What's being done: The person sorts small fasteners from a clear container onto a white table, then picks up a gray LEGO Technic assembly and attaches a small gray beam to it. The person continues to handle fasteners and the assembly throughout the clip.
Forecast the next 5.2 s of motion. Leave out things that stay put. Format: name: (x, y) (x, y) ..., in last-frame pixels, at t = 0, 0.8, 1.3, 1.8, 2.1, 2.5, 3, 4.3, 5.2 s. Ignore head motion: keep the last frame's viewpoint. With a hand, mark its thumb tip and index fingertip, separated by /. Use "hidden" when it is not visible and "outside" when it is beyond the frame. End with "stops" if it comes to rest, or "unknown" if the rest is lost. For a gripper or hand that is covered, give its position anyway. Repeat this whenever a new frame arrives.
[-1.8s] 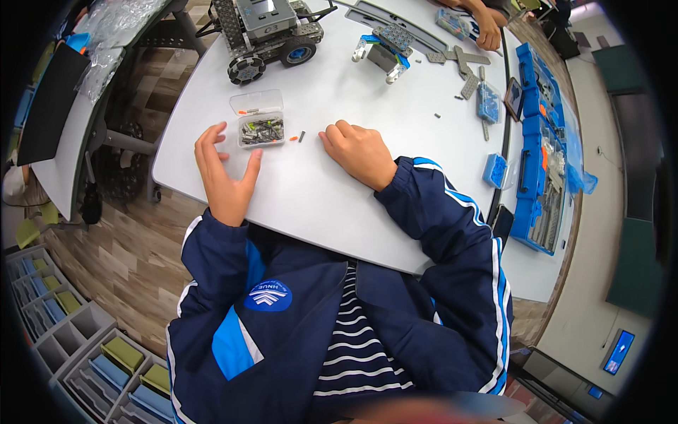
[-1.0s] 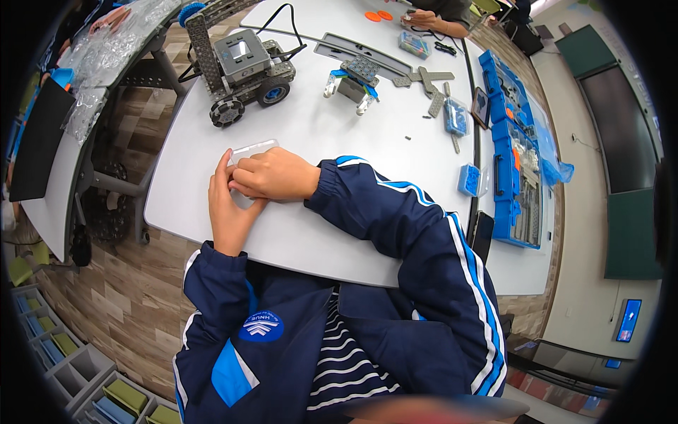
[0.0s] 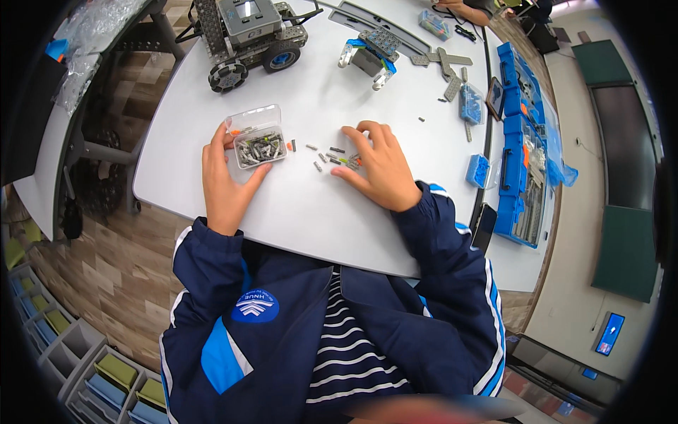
clear plastic container of fasteners: (260, 146) (253, 130) stops
handful of small fasteners: (333, 158) (321, 149) (330, 155) (319, 161) (311, 159) (309, 153) hidden hidden hidden
left hand: (265, 167)/(226, 118) (269, 190)/(264, 168) (300, 173)/(287, 138) (319, 174)/(323, 144) (311, 166)/(314, 150) (303, 159)/(304, 152) (264, 128)/(265, 118) (257, 159)/(255, 141) (252, 129)/(247, 119)
right hand: (332, 174)/(345, 129) (304, 165)/(305, 138) (345, 178)/(348, 139) (329, 170)/(323, 147) (323, 163)/(319, 151) (314, 161)/(314, 152) (308, 152)/(313, 145) (322, 156)/(321, 149) (290, 117)/(288, 111)

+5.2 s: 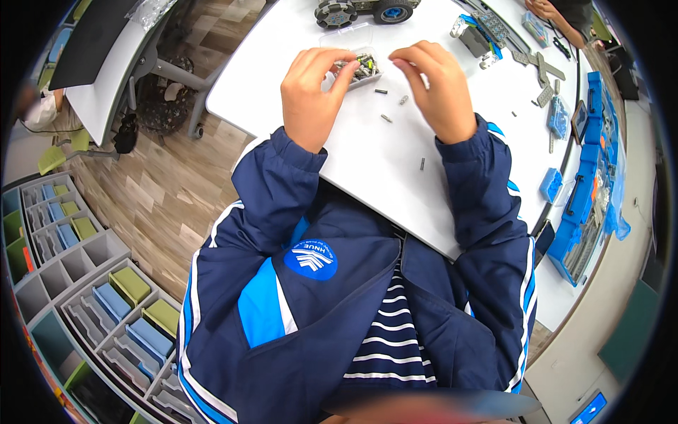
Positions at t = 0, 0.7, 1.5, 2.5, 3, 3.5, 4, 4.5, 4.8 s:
clear plastic container of fasteners: (357, 67) (357, 67) (357, 67) (355, 67) (359, 69) (364, 71) (372, 81) (378, 83) (382, 86)
dark gray standoff pin: (423, 164) (423, 164) (423, 164) (423, 164) (462, 159) hidden hidden hidden hidden
left hand: (354, 68)/(352, 57) (376, 104)/(374, 95) (340, 75)/(342, 58) (361, 90)/(318, 30) (358, 91)/(318, 36) (361, 94)/(326, 38) (367, 105)/(346, 47) (363, 106)/(354, 60) (365, 106)/(362, 70)
right hand: (395, 67)/(394, 62) (385, 96)/(385, 88) (395, 102)/(391, 94) (436, 154)/(445, 138) (466, 160)/(468, 154) (449, 148)/(450, 145) (378, 77)/(375, 65) (539, 126)/(543, 118) (532, 115)/(535, 106)

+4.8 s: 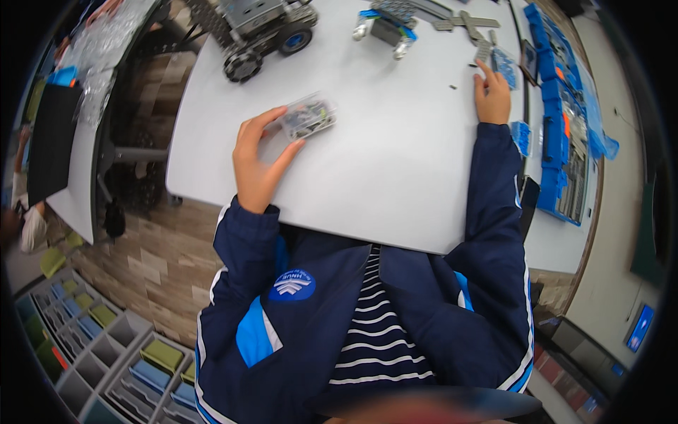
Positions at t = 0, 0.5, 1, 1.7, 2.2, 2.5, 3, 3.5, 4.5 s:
clear plastic container of fasteners: (307, 118) (309, 116) (312, 122) (321, 140) (290, 88) (294, 70) stops
gray claw assembly with blue arms: (389, 23) (389, 23) (389, 23) (389, 23) (389, 23) (389, 23) (387, 24) (391, 30) (382, 38)
left hand: (300, 142)/(284, 110) (302, 141)/(266, 100) (305, 146)/(277, 104) (310, 151)/(303, 125) (290, 109)/(269, 86) (326, 61)/(310, 33) (384, 27)/(371, 4) (383, 36)/(373, 21) (371, 45)/(364, 30)
right hand: (476, 76)/(477, 66) (413, 84)/(411, 76) (333, 134)/(327, 91) (335, 153)/(316, 124) (444, 100)/(451, 80) (450, 93)/(452, 88) (451, 88)/(451, 84) (528, 65)/(528, 63) (535, 70)/(533, 70)

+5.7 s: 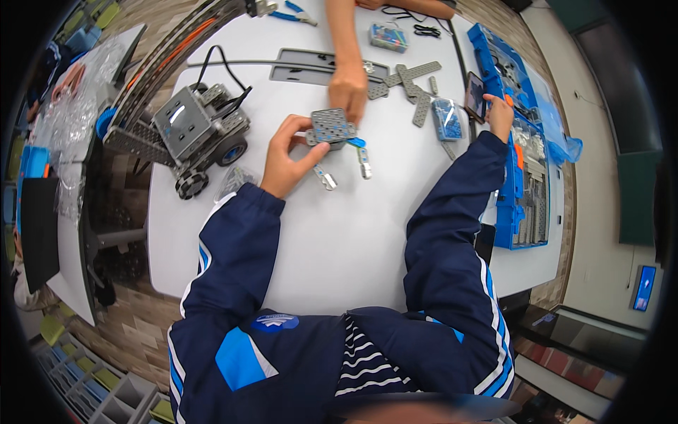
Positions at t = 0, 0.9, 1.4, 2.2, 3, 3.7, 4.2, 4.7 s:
gray claw assembly with blue arms: (333, 131) (340, 161) (337, 155) (343, 155) (344, 155) (341, 161) stops
smartphone with lit screen: (476, 96) (476, 96) (476, 96) (479, 92) (491, 102) (490, 110) stops
small gray connector pin: hidden (395, 156) (395, 156) (395, 156) (395, 156) (395, 156) (396, 163) (384, 180)
left hand: (325, 146)/(319, 127) (325, 170)/(329, 150) (323, 163)/(327, 135) (329, 164)/(332, 134) (333, 164)/(334, 135) (262, 174)/(257, 141) (290, 164)/(285, 133) (335, 167)/(333, 145)
right hand: (491, 99)/(482, 94) (395, 162)/(396, 143) (380, 148)/(382, 142) (467, 105)/(499, 106) (484, 123)/(510, 115) (396, 161)/(404, 148) (396, 163)/(396, 163) (387, 179)/(391, 166)

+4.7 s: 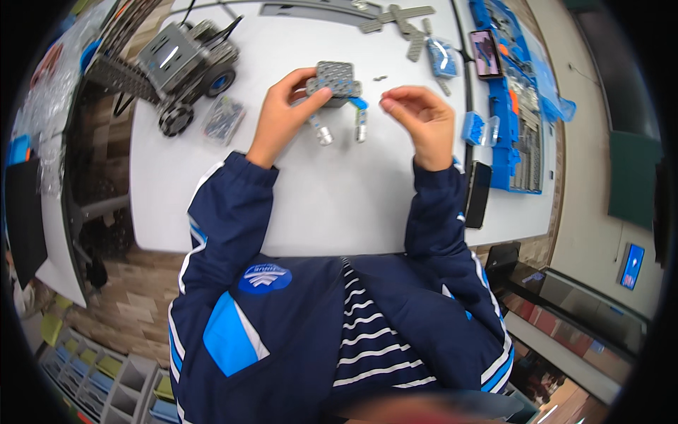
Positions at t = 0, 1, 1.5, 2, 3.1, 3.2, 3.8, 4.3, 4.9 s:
small gray connector pin: (382, 101) (328, 78) (327, 80) hidden hidden hidden hidden hidden hidden
small gray connector pin: (383, 76) hidden hidden hidden (383, 75) (382, 75) (358, 82) (347, 86) (346, 88)
left hand: (329, 91)/(326, 72) (336, 94)/(332, 80) (335, 93)/(328, 76) (334, 92)/(332, 77) (338, 80)/(343, 77) (338, 81)/(343, 76) (331, 76)/(341, 82) stops
right hand: (385, 104)/(387, 91) (342, 74)/(341, 55) (340, 74)/(339, 66) (345, 96)/(336, 73) (386, 81)/(385, 73) (386, 81)/(385, 75) (361, 88)/(357, 81) (348, 90)/(345, 86) (348, 93)/(345, 86)

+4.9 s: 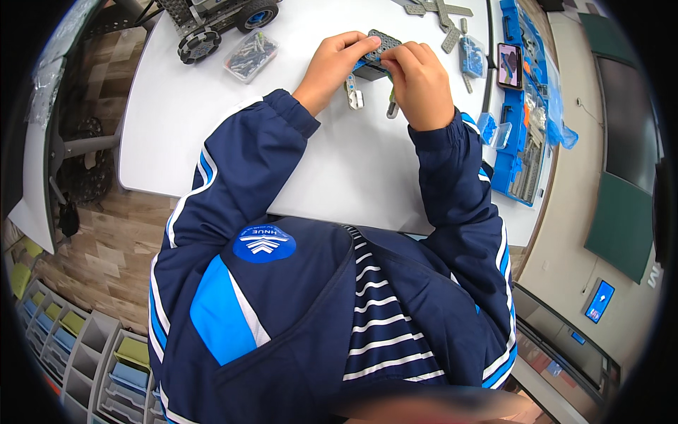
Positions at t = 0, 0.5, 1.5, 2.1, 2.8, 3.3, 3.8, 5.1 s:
clear plastic container of fasteners: (251, 56) (251, 56) (251, 56) (276, 100) (296, 42) (289, 41) (307, 32) (343, 2)
left hand: (378, 40)/(380, 55) (394, 51)/(388, 60) (276, 65)/(260, 37) (279, 131)/(261, 85) (300, 44)/(279, 17) (295, 56)/(279, 27) (307, 45)/(302, 13) (345, 17)/outside
right hand: (387, 61)/(386, 54) (389, 84)/(388, 62) (407, 69)/(417, 57) (342, 123)/(329, 107) (323, 198)/(314, 178) (324, 194)/(311, 187) (429, 106)/(428, 90) (353, 14)/outside

